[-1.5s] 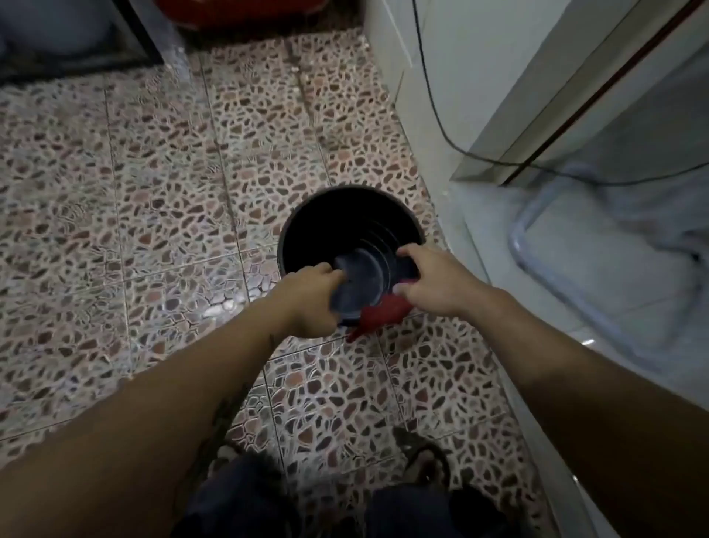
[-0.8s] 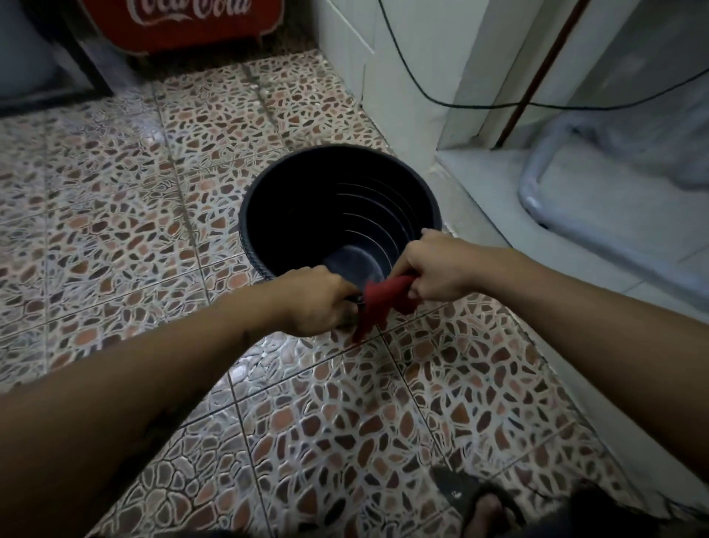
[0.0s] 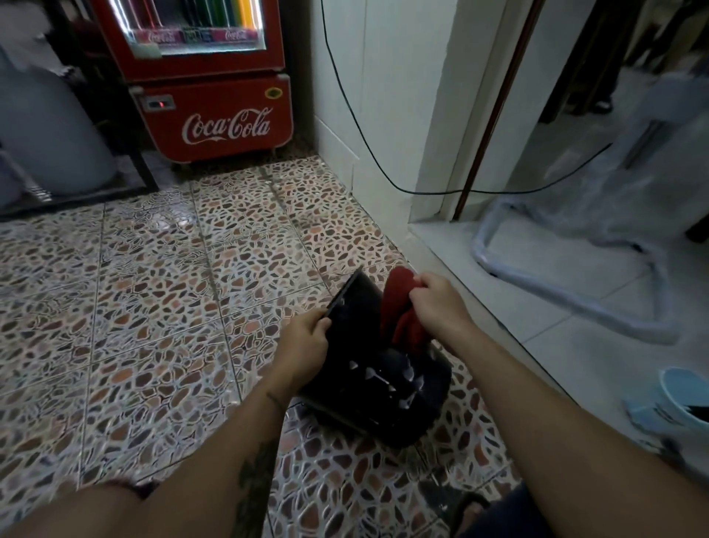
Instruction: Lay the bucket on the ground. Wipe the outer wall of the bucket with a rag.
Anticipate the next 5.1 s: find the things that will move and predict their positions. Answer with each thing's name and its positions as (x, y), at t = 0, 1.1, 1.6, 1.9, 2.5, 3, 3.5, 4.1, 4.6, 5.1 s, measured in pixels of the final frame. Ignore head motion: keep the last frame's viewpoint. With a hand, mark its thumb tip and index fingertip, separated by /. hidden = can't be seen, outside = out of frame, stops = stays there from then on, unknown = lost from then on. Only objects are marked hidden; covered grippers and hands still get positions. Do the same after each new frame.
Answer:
black plastic bucket: (374, 364) (359, 365) (376, 368) (373, 369) (373, 365) (366, 369) (361, 367) (360, 363) (358, 361) (353, 361)
red rag: (401, 307) (342, 301) (373, 313) (424, 334) (374, 327) (377, 326) (360, 313) (352, 306) (406, 314) (408, 315)
left hand: (324, 320)/(337, 325) (318, 328)/(318, 296) (328, 311)/(328, 286) (328, 310)/(322, 287) (320, 331)/(313, 301) (317, 328)/(304, 299) (312, 339)/(301, 304) (307, 326)/(296, 294) (308, 312)/(298, 286) (305, 307)/(298, 283)
right hand: (413, 302)/(404, 298) (351, 307)/(342, 300) (364, 321)/(356, 310) (412, 346)/(413, 324) (370, 351)/(346, 322) (368, 349)/(342, 323) (350, 331)/(327, 311) (337, 316)/(323, 304) (401, 331)/(404, 304) (388, 323)/(389, 301)

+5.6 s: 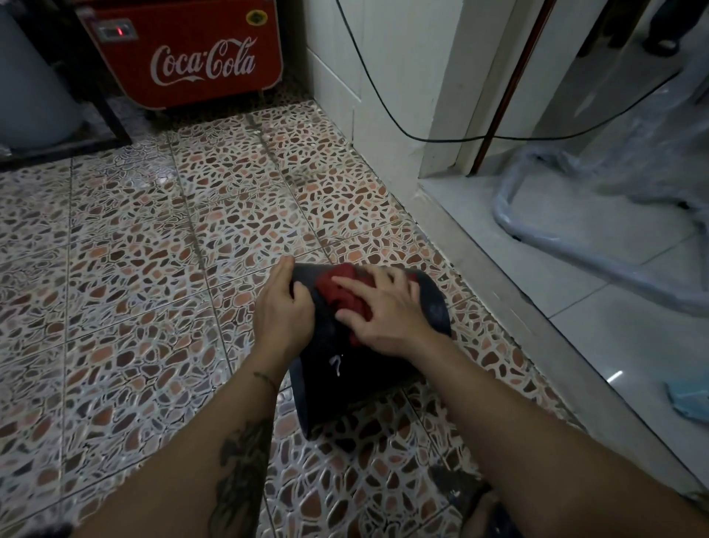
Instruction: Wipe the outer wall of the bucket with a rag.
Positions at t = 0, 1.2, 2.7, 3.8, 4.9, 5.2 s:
black plastic bucket: (363, 342) (358, 349) (359, 403) (358, 372) (362, 363) (358, 356)
red rag: (352, 291) (412, 286) (400, 340) (407, 328) (366, 323) (415, 319)
left hand: (295, 281)/(288, 253) (316, 341)/(295, 294) (293, 317)/(293, 301) (300, 320)/(296, 290) (293, 305)/(294, 279) (295, 292)/(296, 271)
right hand: (348, 306)/(346, 274) (396, 288)/(406, 275) (371, 334)/(368, 305) (388, 326)/(388, 295) (333, 337)/(330, 295) (394, 318)/(393, 287)

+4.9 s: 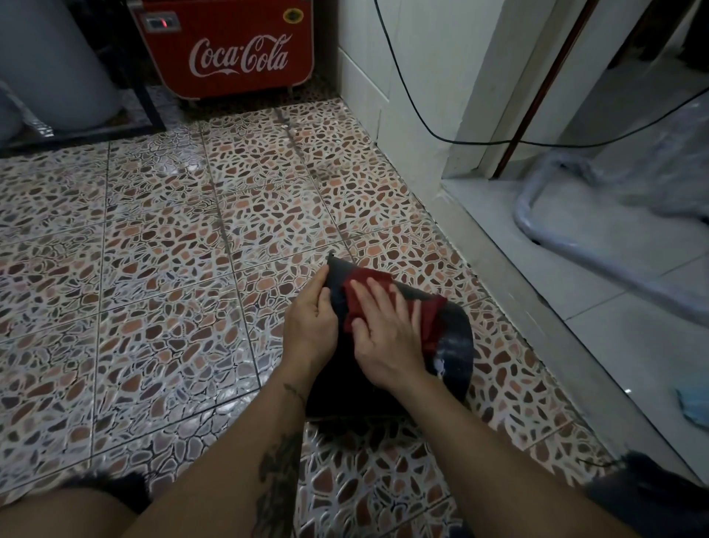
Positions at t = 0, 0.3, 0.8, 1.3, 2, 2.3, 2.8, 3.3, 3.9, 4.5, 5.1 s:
black plastic bucket: (384, 346) (381, 339) (389, 344) (388, 344) (384, 317) (389, 336) (382, 353) (386, 351) (390, 345) (391, 342) (362, 323)
red rag: (390, 308) (436, 309) (396, 313) (448, 307) (439, 295) (434, 304) (419, 302) (430, 301) (436, 305) (445, 314) (414, 289)
left hand: (323, 287)/(325, 263) (325, 275)/(326, 256) (319, 263)/(317, 256) (333, 291)/(330, 260) (336, 309)/(330, 264) (331, 291)/(326, 250) (328, 303)/(321, 268) (335, 298)/(334, 265) (334, 292)/(335, 263) (332, 274)/(332, 257) (311, 294)/(307, 256)
right hand: (359, 319)/(357, 281) (416, 306)/(415, 278) (368, 330)/(363, 287) (441, 316)/(446, 288) (416, 288)/(418, 262) (395, 310)/(391, 275) (381, 311)/(369, 281) (399, 289)/(391, 277) (401, 301)/(389, 275) (425, 335)/(419, 296) (389, 293)/(382, 263)

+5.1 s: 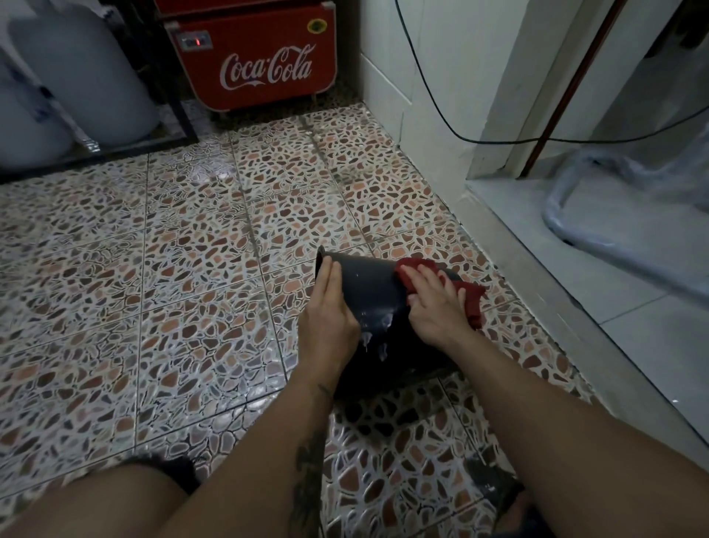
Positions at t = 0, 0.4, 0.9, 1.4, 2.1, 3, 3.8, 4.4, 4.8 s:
black plastic bucket: (388, 324) (395, 339) (396, 345) (394, 344) (396, 355) (408, 360) (407, 354) (400, 355) (401, 347)
red rag: (440, 291) (419, 313) (414, 313) (455, 297) (427, 334) (422, 323) (426, 335) (429, 335) (462, 307)
left hand: (338, 295)/(334, 258) (325, 292)/(335, 281) (326, 280)/(331, 269) (347, 313)/(332, 274) (329, 300)/(324, 271) (346, 301)/(345, 273) (337, 283)/(338, 261) (329, 281)/(323, 262) (354, 303)/(344, 277)
right hand: (414, 295)/(407, 265) (398, 344)/(387, 297) (388, 347)/(376, 300) (437, 311)/(446, 280) (394, 335)/(395, 291) (384, 300)/(370, 279) (399, 348)/(391, 303) (394, 338)/(390, 297) (443, 298)/(446, 276)

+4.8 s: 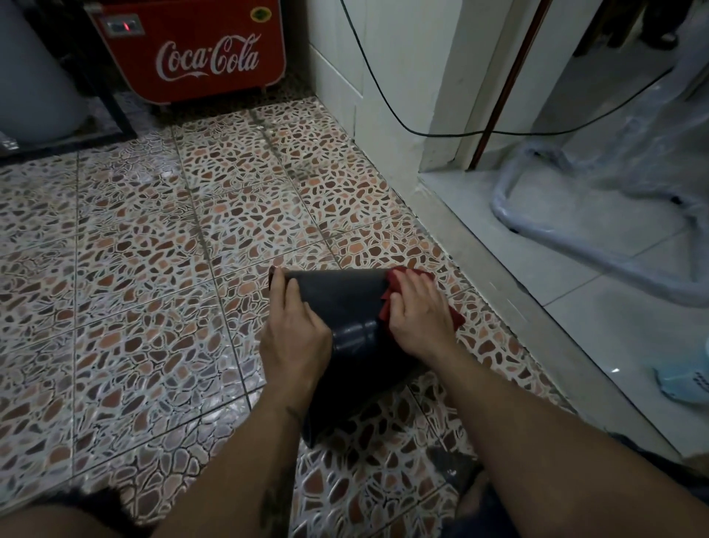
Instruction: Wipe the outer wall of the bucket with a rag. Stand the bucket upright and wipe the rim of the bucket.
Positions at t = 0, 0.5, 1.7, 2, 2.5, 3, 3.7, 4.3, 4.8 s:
black plastic bucket: (354, 344) (356, 336) (352, 342) (353, 339) (357, 341) (357, 337) (364, 336) (333, 286) (335, 280)
red rag: (415, 300) (381, 325) (383, 309) (407, 303) (407, 311) (402, 306) (406, 320) (428, 300) (440, 328)
left hand: (303, 302)/(293, 277) (292, 280)/(289, 263) (291, 282)/(281, 263) (293, 275)/(283, 257) (293, 279)/(281, 260) (302, 280)/(300, 258) (302, 280)/(300, 248) (360, 285)/(386, 252) (355, 351)/(371, 318)
right hand: (396, 292)/(399, 269) (348, 336)/(347, 292) (345, 306)/(339, 278) (397, 298)/(397, 274) (386, 302)/(391, 275) (383, 286)/(380, 271) (406, 311)/(402, 287) (432, 272)/(431, 248) (432, 326)/(441, 292)

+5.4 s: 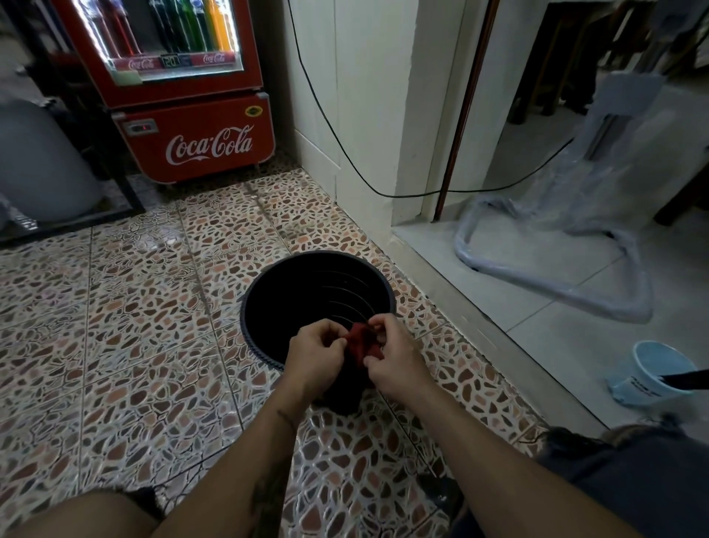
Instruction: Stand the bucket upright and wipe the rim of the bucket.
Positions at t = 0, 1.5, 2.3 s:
red rag: (360, 349) (358, 365) (349, 372)
left hand: (342, 338)/(350, 339) (341, 348)/(349, 341) (330, 356)/(326, 355)
right hand: (366, 360)/(365, 324) (372, 323)/(363, 322) (367, 345)/(360, 334)

